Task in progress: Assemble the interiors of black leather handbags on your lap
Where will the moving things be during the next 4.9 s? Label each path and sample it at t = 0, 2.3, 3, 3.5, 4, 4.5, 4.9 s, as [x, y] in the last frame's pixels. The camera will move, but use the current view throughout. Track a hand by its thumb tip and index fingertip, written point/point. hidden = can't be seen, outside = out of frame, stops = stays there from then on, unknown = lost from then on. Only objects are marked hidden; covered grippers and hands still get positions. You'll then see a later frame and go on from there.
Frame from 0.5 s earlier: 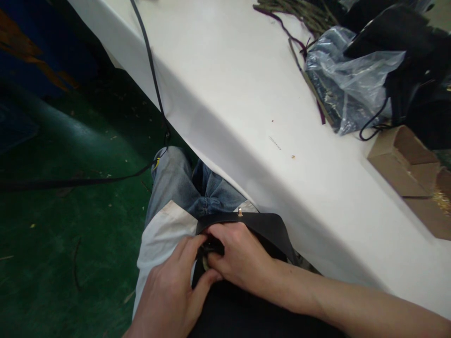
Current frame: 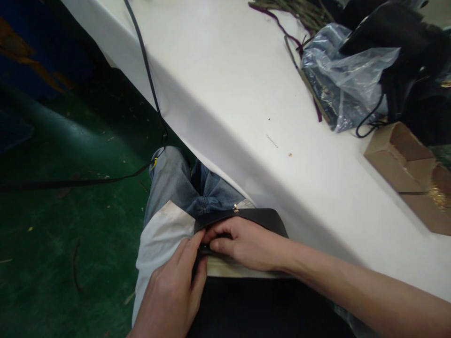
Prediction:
black leather handbag with gold clasp: [250, 277] [231, 274] [229, 270] [228, 270] [224, 265] [220, 258] [219, 259]
left hand: [200, 257]/[206, 232] [176, 280]/[192, 265] [177, 285]/[195, 270] [181, 283]/[194, 267] [184, 243]/[191, 241] [184, 237]/[191, 230] [182, 228]/[183, 226]

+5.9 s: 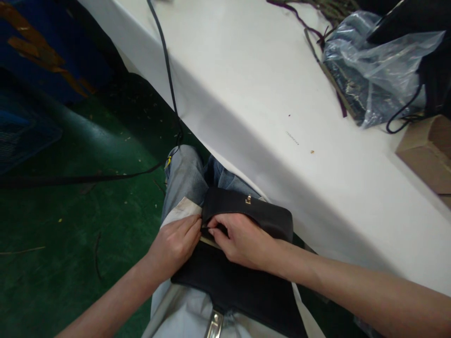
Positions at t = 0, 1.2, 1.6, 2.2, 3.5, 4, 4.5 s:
black leather handbag with gold clasp: [240, 257] [266, 304] [266, 310] [252, 281] [249, 273] [248, 277] [250, 282]
left hand: [199, 230]/[205, 225] [222, 242]/[237, 236] [224, 252]/[228, 252] [214, 237]/[219, 240] [205, 241]/[217, 241] [201, 245]/[213, 244] [207, 237]/[213, 243]
right hand: [213, 232]/[207, 236] [243, 255]/[246, 258] [241, 257]/[239, 262] [228, 245]/[221, 237] [225, 240]/[220, 232] [225, 247]/[218, 237] [228, 248]/[220, 243]

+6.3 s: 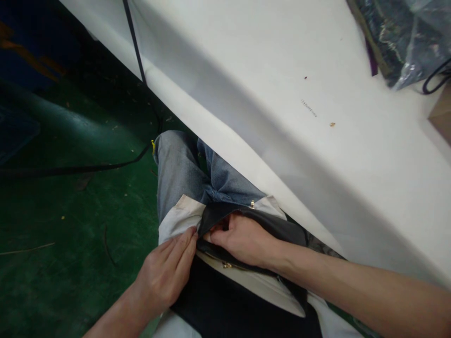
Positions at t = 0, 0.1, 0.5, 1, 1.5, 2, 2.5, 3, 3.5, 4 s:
left hand: [186, 251]/[199, 238] [185, 251]/[199, 238] [187, 246]/[202, 235] [183, 244]/[198, 233] [185, 245]/[198, 235] [182, 263]/[202, 242] [190, 249]/[205, 233] [189, 255]/[208, 238] [195, 253]/[208, 241] [195, 255]/[210, 240]

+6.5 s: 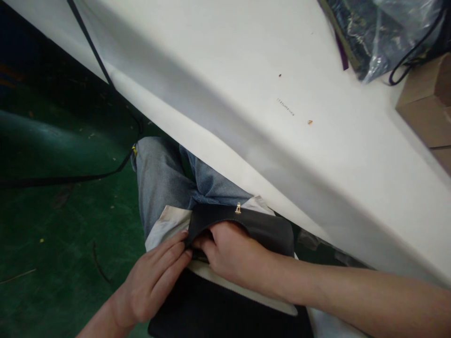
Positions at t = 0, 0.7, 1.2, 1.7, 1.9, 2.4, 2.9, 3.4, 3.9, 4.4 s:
black leather handbag with gold clasp: [236, 280] [239, 282] [263, 284] [279, 280] [284, 278] [286, 275] [282, 284] [280, 280] [285, 281] [282, 281]
left hand: [171, 263]/[190, 255] [190, 235]/[191, 240] [194, 236]/[203, 236] [229, 242]/[226, 231] [227, 242]/[228, 238] [233, 241]/[229, 252] [229, 252]/[243, 255] [229, 257]/[236, 238] [216, 260]/[245, 241] [218, 253]/[238, 259]
right hand: [198, 242]/[191, 244] [202, 243]/[193, 244] [218, 243]/[215, 248] [239, 258]/[244, 245] [245, 247]/[244, 240] [249, 248]/[238, 244] [250, 263]/[256, 268] [258, 275]/[256, 278] [248, 260]/[261, 277] [244, 264]/[256, 278]

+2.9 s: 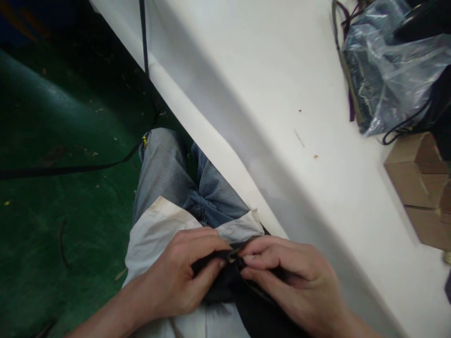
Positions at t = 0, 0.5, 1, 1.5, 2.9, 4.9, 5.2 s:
black leather handbag with gold clasp: [268, 296] [265, 292] [269, 294] [266, 293] [259, 293] [252, 291] [252, 290]
left hand: [221, 256]/[234, 262] [218, 261]/[230, 245] [203, 262]/[236, 250] [209, 255]/[228, 265] [205, 266]/[225, 272] [205, 273]/[220, 285] [202, 271]/[220, 281]
right hand: [241, 270]/[247, 276] [244, 284]/[245, 285] [238, 268]/[250, 285] [234, 270]/[243, 286] [234, 285]/[236, 302] [237, 291]/[229, 295] [237, 284]/[231, 293]

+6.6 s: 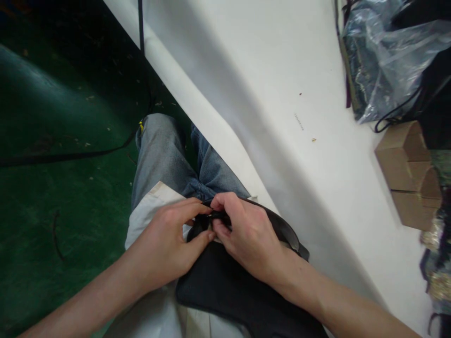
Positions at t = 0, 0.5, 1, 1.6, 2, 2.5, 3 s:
black leather handbag with gold clasp: [247, 265] [254, 276] [257, 281] [242, 275] [238, 272] [239, 278] [235, 276]
left hand: [212, 228]/[218, 218] [212, 226]/[220, 223] [212, 233]/[219, 237] [194, 231]/[203, 237] [196, 227]/[206, 227] [193, 233]/[204, 233] [185, 237]/[203, 227]
right hand: [223, 219]/[214, 212] [225, 219]/[215, 218] [227, 232]/[238, 255] [215, 236]/[204, 232] [213, 232]/[209, 232] [211, 231]/[210, 236] [200, 240]/[203, 241]

